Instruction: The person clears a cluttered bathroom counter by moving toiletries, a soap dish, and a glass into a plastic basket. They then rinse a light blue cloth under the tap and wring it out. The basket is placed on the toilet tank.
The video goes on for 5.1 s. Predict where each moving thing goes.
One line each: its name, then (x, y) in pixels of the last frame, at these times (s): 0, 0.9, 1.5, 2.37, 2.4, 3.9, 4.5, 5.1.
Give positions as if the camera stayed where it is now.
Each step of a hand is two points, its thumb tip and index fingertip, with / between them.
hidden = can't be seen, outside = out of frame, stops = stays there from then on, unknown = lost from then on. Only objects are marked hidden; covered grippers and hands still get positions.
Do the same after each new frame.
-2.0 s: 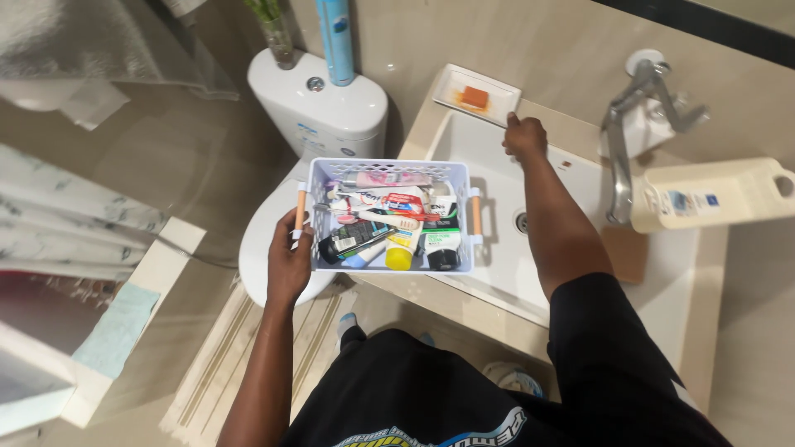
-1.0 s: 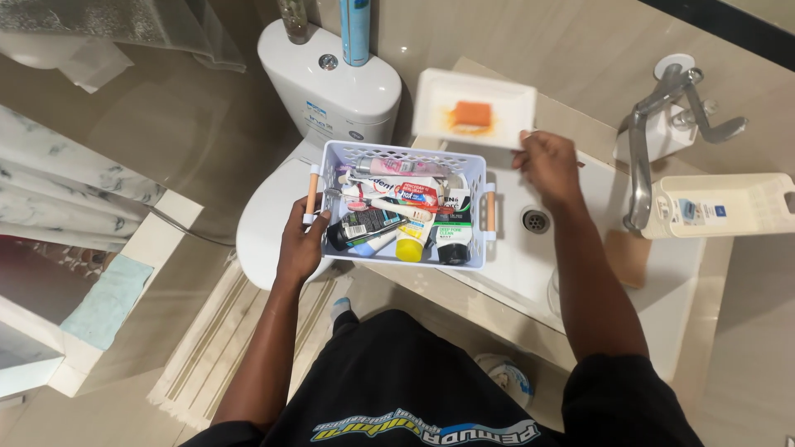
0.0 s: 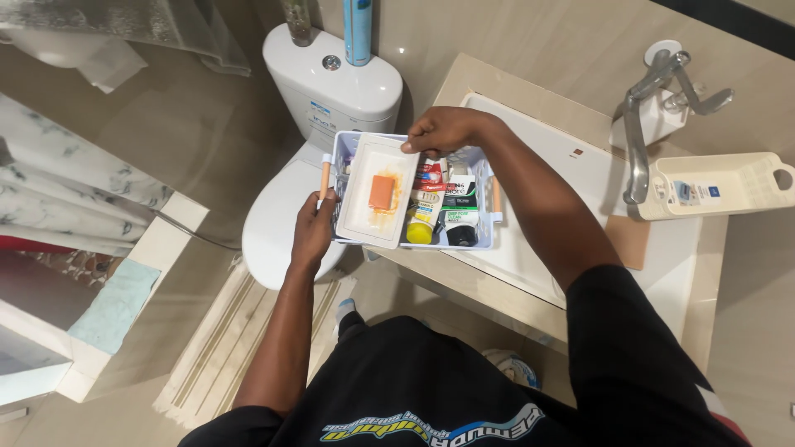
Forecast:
lavender plastic basket of toiletries: (412, 192) (404, 199) (403, 198) (399, 203) (400, 201) (405, 197) stops
white soap dish with orange soap: (379, 190) (362, 191) (353, 194) (353, 197) (353, 196) (358, 192) stops
flat brown and gray pad: (626, 242) (626, 242) (642, 250) (620, 251) (619, 250) (533, 178) (467, 193) (463, 193)
right hand: (404, 151)/(425, 159) (408, 131)/(411, 130) (650, 234)/(648, 238) (650, 257)/(645, 260) (650, 256)/(645, 260) (526, 211)/(534, 215) (464, 235)/(474, 228) (490, 210)/(488, 212)

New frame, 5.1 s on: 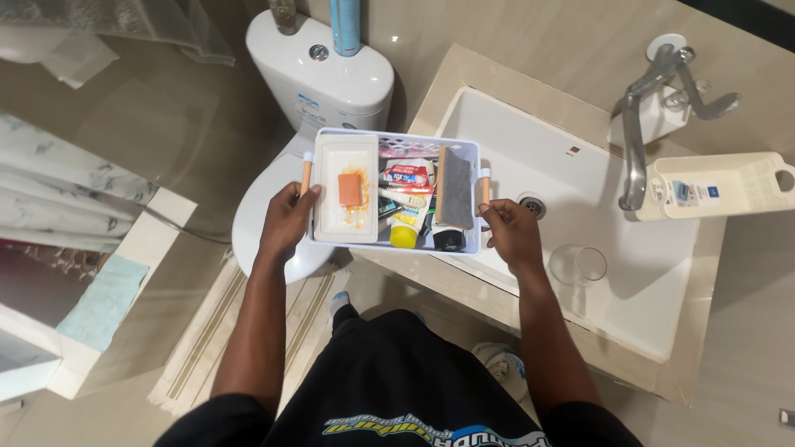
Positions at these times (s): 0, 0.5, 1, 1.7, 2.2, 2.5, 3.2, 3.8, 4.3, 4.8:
lavender plastic basket of toiletries: (396, 192) (272, 121) (271, 158) (296, 184) (285, 177) (293, 178) stops
white soap dish with orange soap: (347, 187) (224, 127) (239, 157) (271, 179) (261, 168) (268, 170) stops
flat brown and gray pad: (455, 189) (329, 106) (310, 157) (328, 191) (316, 185) stops
long cream plastic tray: (717, 187) (717, 187) (717, 187) (717, 187) (717, 187) (717, 187) (717, 187) (731, 171) outside (483, 92)
left hand: (317, 188)/(317, 201) (186, 131)/(190, 136) (213, 151)/(208, 155) (248, 166)/(246, 166) (248, 146)/(244, 136) (260, 179)/(249, 163) (400, 175)/(398, 160) (516, 229)/(516, 224) (593, 243)/(596, 185) (413, 214)/(394, 181)
right hand: (482, 206)/(481, 208) (354, 120)/(358, 123) (310, 162)/(318, 162) (329, 199)/(334, 198) (312, 200)/(319, 195) (282, 155)/(302, 134) (679, 228)/(713, 227) (686, 199)/(694, 200) (748, 252)/(774, 256) (478, 243)/(467, 231)

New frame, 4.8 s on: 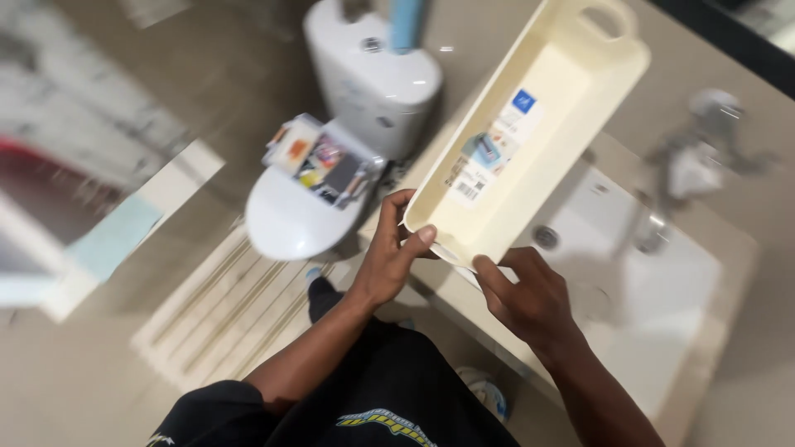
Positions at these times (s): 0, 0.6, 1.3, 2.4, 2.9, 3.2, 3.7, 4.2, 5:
long cream plastic tray: (522, 130) (275, 210) (289, 215) (276, 210) stops
clear drinking glass: (586, 305) (586, 305) (586, 305) (586, 305) (574, 301) (566, 302) (550, 280) (519, 254) (448, 232)
white pump soap dispenser: (693, 169) (693, 169) (693, 169) (693, 169) (693, 169) (693, 169) (693, 169) (693, 169) (680, 196)
left hand: (429, 229)/(419, 195) (272, 248)/(279, 246) (294, 237)/(298, 236) (389, 201)/(391, 191) (506, 265)/(507, 249) (518, 275)/(521, 256) (542, 322)/(569, 256) (534, 296)/(530, 231) (461, 270)/(445, 206)
right hand: (484, 272)/(477, 257) (306, 192)/(314, 170) (304, 220)/(315, 208) (514, 256)/(539, 242) (557, 313)/(618, 299) (557, 318)/(595, 293) (540, 300)/(587, 266) (604, 289)/(611, 270) (646, 200)/(696, 208)

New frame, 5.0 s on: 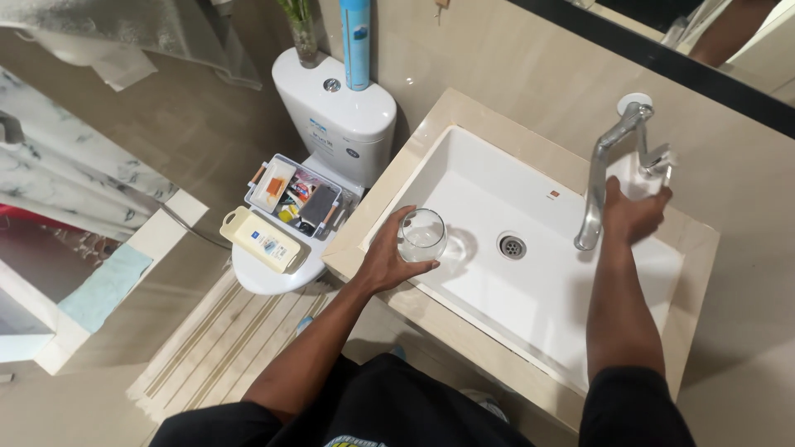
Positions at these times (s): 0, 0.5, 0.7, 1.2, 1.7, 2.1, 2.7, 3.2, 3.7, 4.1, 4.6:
clear drinking glass: (421, 235) (400, 217) (388, 205) (340, 129) (354, 113) (358, 114) (359, 112) (345, 89) stops
white pump soap dispenser: (641, 176) (559, 260) (515, 226) (400, 100) (396, 101) (390, 100) (392, 102) (379, 92) stops
left hand: (435, 268)/(412, 207) (410, 244)/(385, 185) (390, 230)/(366, 172) (331, 140)/(299, 92) (345, 112)/(321, 74) (351, 108)/(328, 69) (353, 108)/(321, 66) (352, 110)/(316, 69) (357, 142)/(334, 99) (355, 169)/(345, 136) (339, 212)/(349, 196)
right hand: (610, 184)/(657, 185) (531, 266)/(567, 260) (480, 238)/(520, 218) (368, 103)/(402, 84) (367, 97)/(394, 79) (361, 90)/(388, 76) (358, 95)/(397, 79) (388, 85)/(409, 93) (446, 160)/(459, 162) (438, 187)/(451, 184) (400, 207)/(408, 193)

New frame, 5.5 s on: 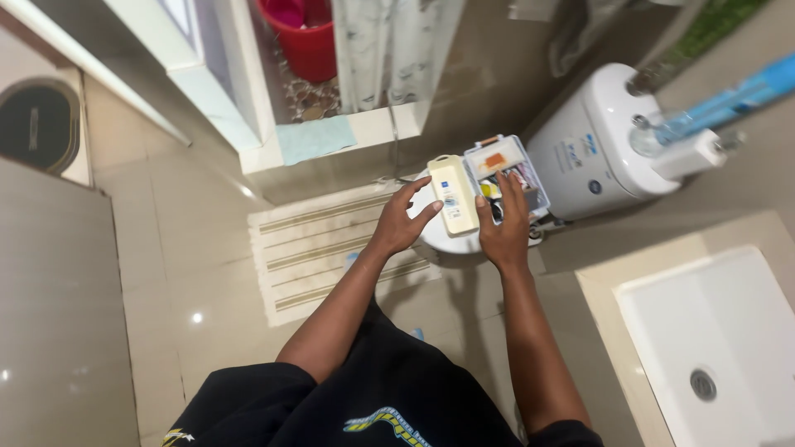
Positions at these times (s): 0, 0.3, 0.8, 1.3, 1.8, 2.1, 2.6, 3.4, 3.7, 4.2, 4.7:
light blue cloth: (317, 138) (317, 138) (317, 138) (310, 119) (379, 126) (565, 189) outside outside outside outside outside
left hand: (439, 206)/(429, 180) (350, 166)/(335, 151) (305, 154)/(292, 147) (295, 139)/(295, 141) (410, 133)/(408, 122) (577, 135)/(604, 113) outside outside outside outside outside
right hand: (480, 197)/(498, 174) (392, 157)/(405, 136) (359, 155)/(367, 137) (376, 166)/(384, 152) (396, 168)/(420, 138) (592, 210)/(576, 209) outside outside outside outside outside

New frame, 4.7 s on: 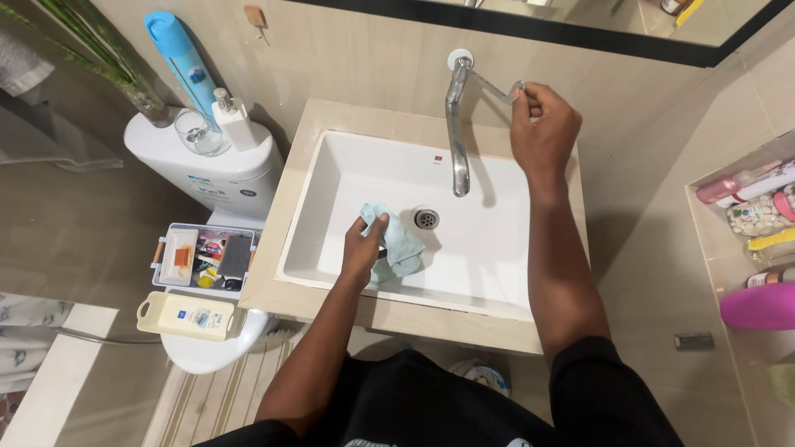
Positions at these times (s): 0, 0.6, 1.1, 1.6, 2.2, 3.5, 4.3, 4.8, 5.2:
light blue cloth: (395, 243) (360, 232) (351, 228) (373, 223) (363, 214) (420, 203) (444, 213) (429, 217) (432, 218)
chrome tap lever: (497, 91) (507, 93) (465, 80) stops
left hand: (384, 216)/(385, 216) (346, 200)/(349, 201) (337, 184)/(343, 192) (368, 209)/(364, 208) (351, 216)/(367, 226) (398, 205)/(407, 190) (441, 197)/(450, 197) (424, 203)/(445, 209) (418, 196)/(434, 198)
right hand: (519, 90)/(519, 85) (543, 96)/(543, 92) (494, 209)/(490, 216) (382, 223)/(388, 210) (362, 205)/(370, 213) (447, 198)/(448, 188) (451, 208)/(443, 204) (433, 206)/(427, 208) (445, 205)/(442, 196)

